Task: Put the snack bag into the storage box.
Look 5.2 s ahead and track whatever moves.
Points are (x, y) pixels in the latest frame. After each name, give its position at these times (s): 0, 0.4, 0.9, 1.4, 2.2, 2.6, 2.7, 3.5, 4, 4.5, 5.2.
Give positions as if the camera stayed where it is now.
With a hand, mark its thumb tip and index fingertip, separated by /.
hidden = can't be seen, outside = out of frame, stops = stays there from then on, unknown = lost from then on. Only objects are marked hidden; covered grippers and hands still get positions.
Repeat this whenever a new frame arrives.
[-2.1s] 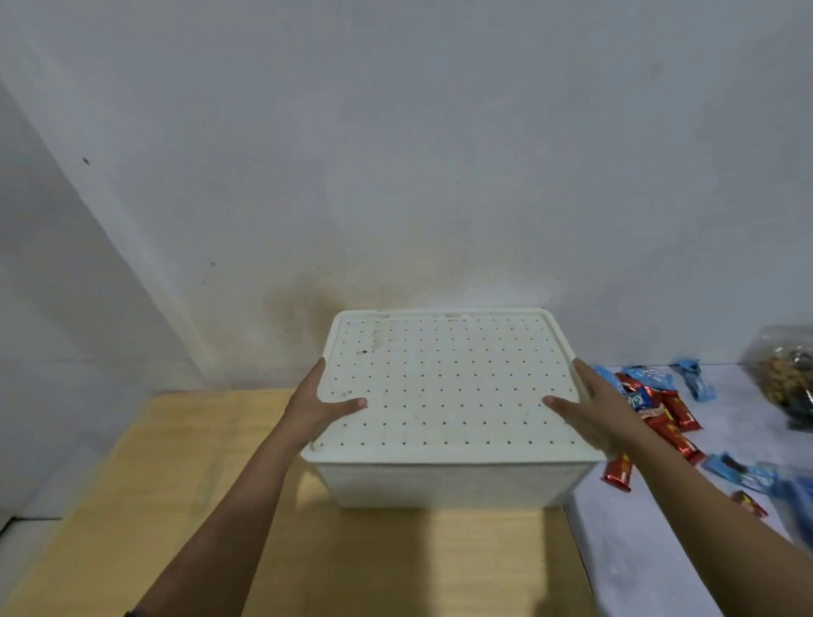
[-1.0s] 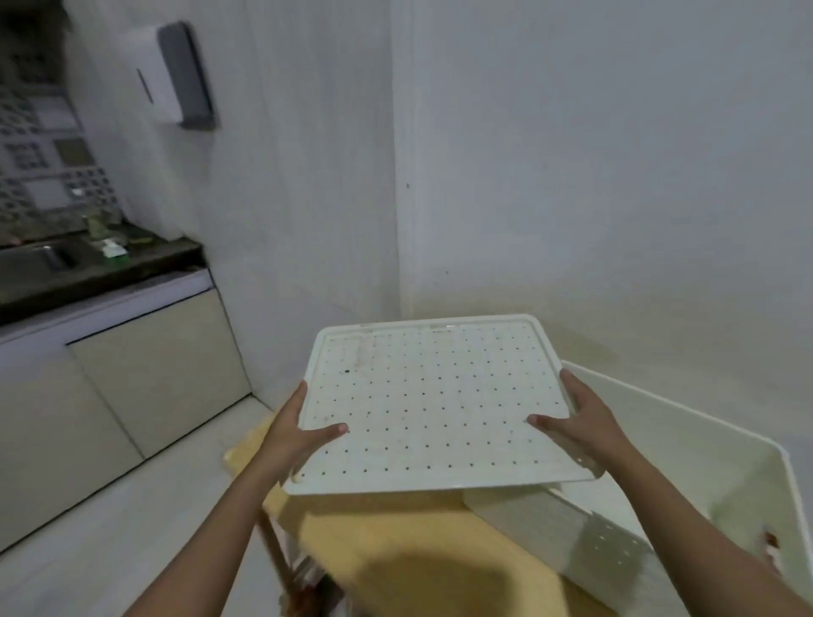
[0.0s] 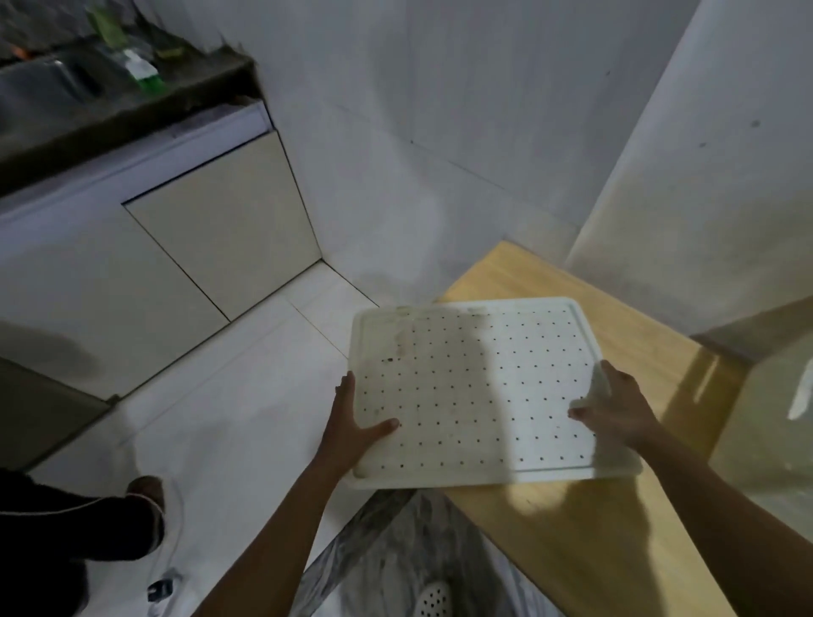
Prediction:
white perforated lid: (480, 392) (475, 395) (521, 390) stops
left hand: (405, 419)/(350, 369) (399, 415)/(351, 367) (568, 268)/(534, 226) outside unknown
right hand: (569, 413)/(597, 372) (568, 423)/(592, 391) (780, 336)/(796, 281) outside unknown

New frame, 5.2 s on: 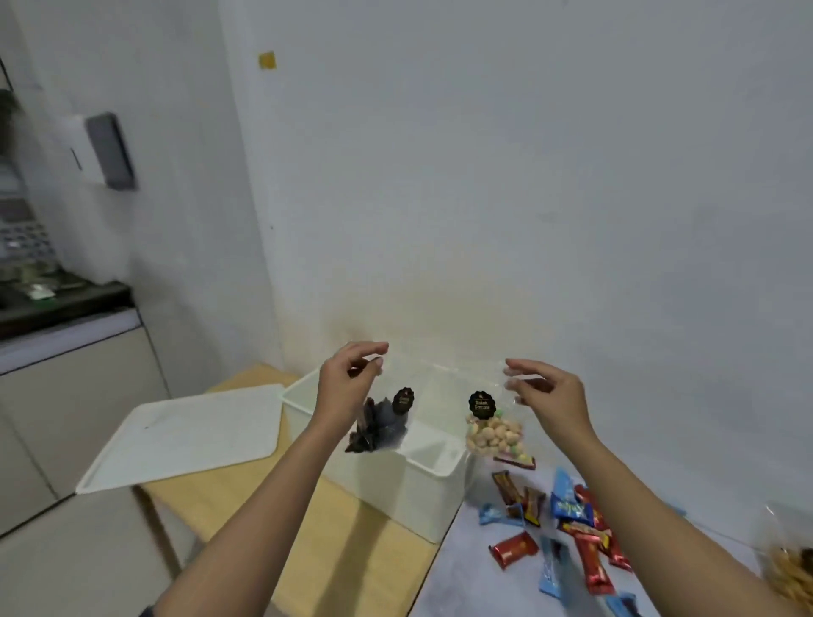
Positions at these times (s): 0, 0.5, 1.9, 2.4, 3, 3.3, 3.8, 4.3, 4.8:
clear bag of dark snacks: (384, 413) (383, 356) (449, 412) (460, 413) stops
clear bag of pastel snacks: (489, 420) (439, 389) (453, 436) stops
clear bag of orange snacks: (790, 562) (790, 562) (790, 562) (790, 562) (790, 562) (790, 562) (806, 584) (792, 563) (662, 456)
clear bag of pale yellow snacks: outside outside outside outside outside outside outside outside (795, 509)
left hand: (381, 361)/(390, 348) (390, 334)/(392, 326) (441, 388)/(450, 387) (463, 361)/(472, 358) (716, 465)/(727, 458) (783, 531)/(793, 520) (775, 534)/(795, 521) (794, 530)/outside (650, 421)/(673, 414)
right hand: (512, 385)/(508, 364) (448, 358)/(446, 349) (478, 410)/(472, 407) (507, 394)/(502, 389) outside outside outside outside outside/(812, 452)

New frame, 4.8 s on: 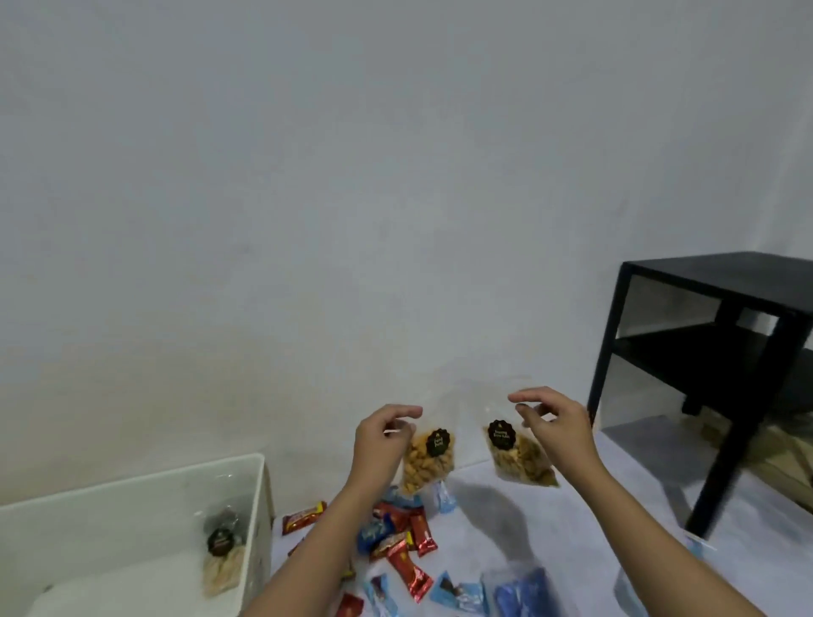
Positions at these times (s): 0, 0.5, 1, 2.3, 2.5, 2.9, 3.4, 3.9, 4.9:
clear bag of orange snacks: (428, 452) (157, 511) (117, 538) (217, 572) stops
clear bag of pale yellow snacks: (514, 448) (245, 504) (158, 562) (208, 608) stops
clear tub of light blue packets: (672, 574) (672, 574) (672, 574) (672, 574) (672, 574) (672, 574) (672, 574) (672, 574) (647, 583)
clear tub of dark blue packets: (523, 594) (523, 594) (523, 594) (523, 594) (523, 594) (523, 594) (523, 594) (523, 594) outside
left hand: (411, 427)/(425, 414) (126, 476)/(133, 456) (101, 511)/(106, 495) (189, 537)/(207, 533) (185, 539)/(201, 532) (186, 534)/(198, 531) (232, 472)/(244, 461) (481, 556)/(471, 524) outside/(498, 588)
right hand: (518, 408)/(507, 400) (255, 438)/(240, 438) (178, 507)/(159, 508) (241, 537)/(233, 540) (241, 536)/(231, 540) (239, 537)/(228, 538) (312, 508)/(311, 490) (616, 573)/(621, 533) outside/(702, 588)

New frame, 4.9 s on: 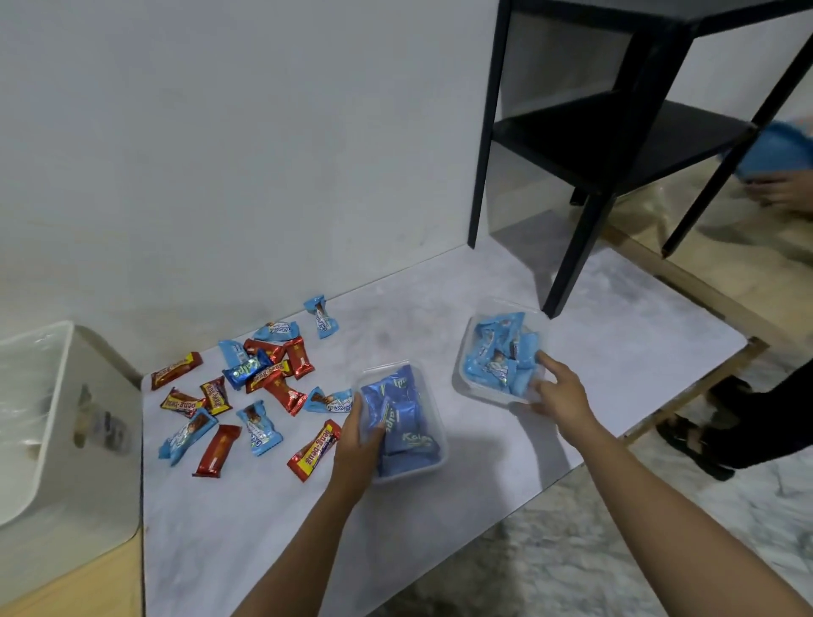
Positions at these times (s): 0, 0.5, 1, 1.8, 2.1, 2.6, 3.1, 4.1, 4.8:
clear tub of light blue packets: (502, 357) (406, 405) (399, 407) (280, 382) outside outside outside outside outside
clear tub of dark blue packets: (399, 422) (408, 462) (404, 464) (289, 464) outside outside outside outside outside
left hand: (389, 413)/(360, 391) (358, 411)/(356, 393) (357, 411)/(343, 387) (190, 436)/(184, 375) outside outside outside outside outside
right hand: (535, 380)/(538, 353) (449, 419)/(433, 389) (427, 395)/(436, 369) (286, 387)/(299, 336) outside outside outside outside outside

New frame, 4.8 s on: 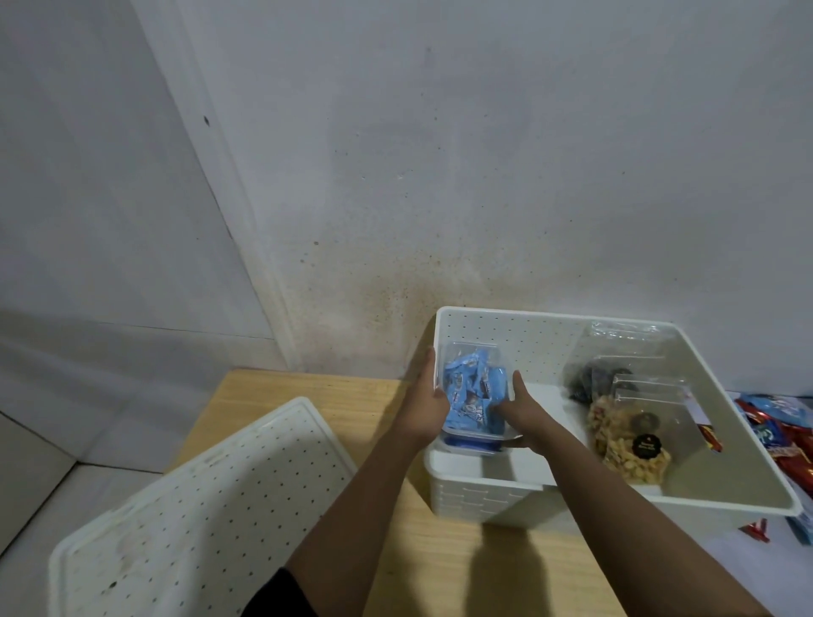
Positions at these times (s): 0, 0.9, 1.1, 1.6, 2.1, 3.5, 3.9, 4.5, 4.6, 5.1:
clear tub of dark blue packets: (473, 441) (471, 416) stops
handful of blue and red candy bars: hidden hidden hidden hidden hidden (763, 419) (783, 431) outside outside outside
left hand: (448, 384)/(437, 347) (444, 390)/(449, 364) (462, 395)/(455, 363) outside/(808, 432) outside/(800, 518) (800, 443)/(757, 407) (796, 439)/(779, 409) outside outside outside
right hand: (487, 406)/(514, 370) (515, 427)/(525, 391) (565, 433)/(569, 393) outside outside outside outside outside outside outside

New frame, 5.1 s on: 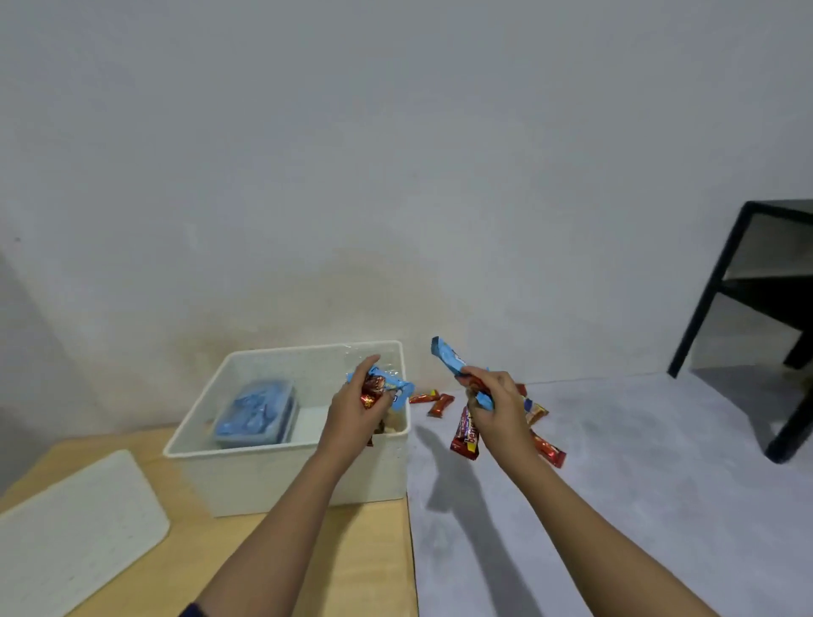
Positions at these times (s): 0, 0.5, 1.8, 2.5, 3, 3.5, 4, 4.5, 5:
handful of blue and red candy bars: (381, 388) (269, 384) hidden hidden hidden hidden hidden hidden hidden
handful of blue and red candy bars: (467, 394) (343, 383) hidden hidden hidden hidden hidden hidden hidden
bunch of red candy bars: (433, 401) (433, 401) (433, 401) (433, 401) (433, 397) (443, 397) (444, 400) (447, 402) (452, 409)
bunch of mixed candy bars: (531, 412) (531, 412) (531, 412) (531, 412) (499, 404) (488, 407) (485, 407) (492, 409) (492, 409)
left hand: (389, 390)/(379, 355) (279, 379)/(264, 354) (348, 371)/(353, 370) (470, 410)/(437, 399) (470, 404)/(429, 384) (474, 389)/(445, 388) (475, 393)/(445, 393) (478, 392)/(444, 393) (471, 398)/(445, 395)
right hand: (472, 403)/(458, 371) (343, 384)/(329, 362) (383, 386)/(381, 360) (533, 433)/(561, 404) (494, 411)/(507, 384) (483, 402)/(490, 386) (484, 399)/(488, 388) (495, 399)/(496, 394) (495, 400)/(499, 394)

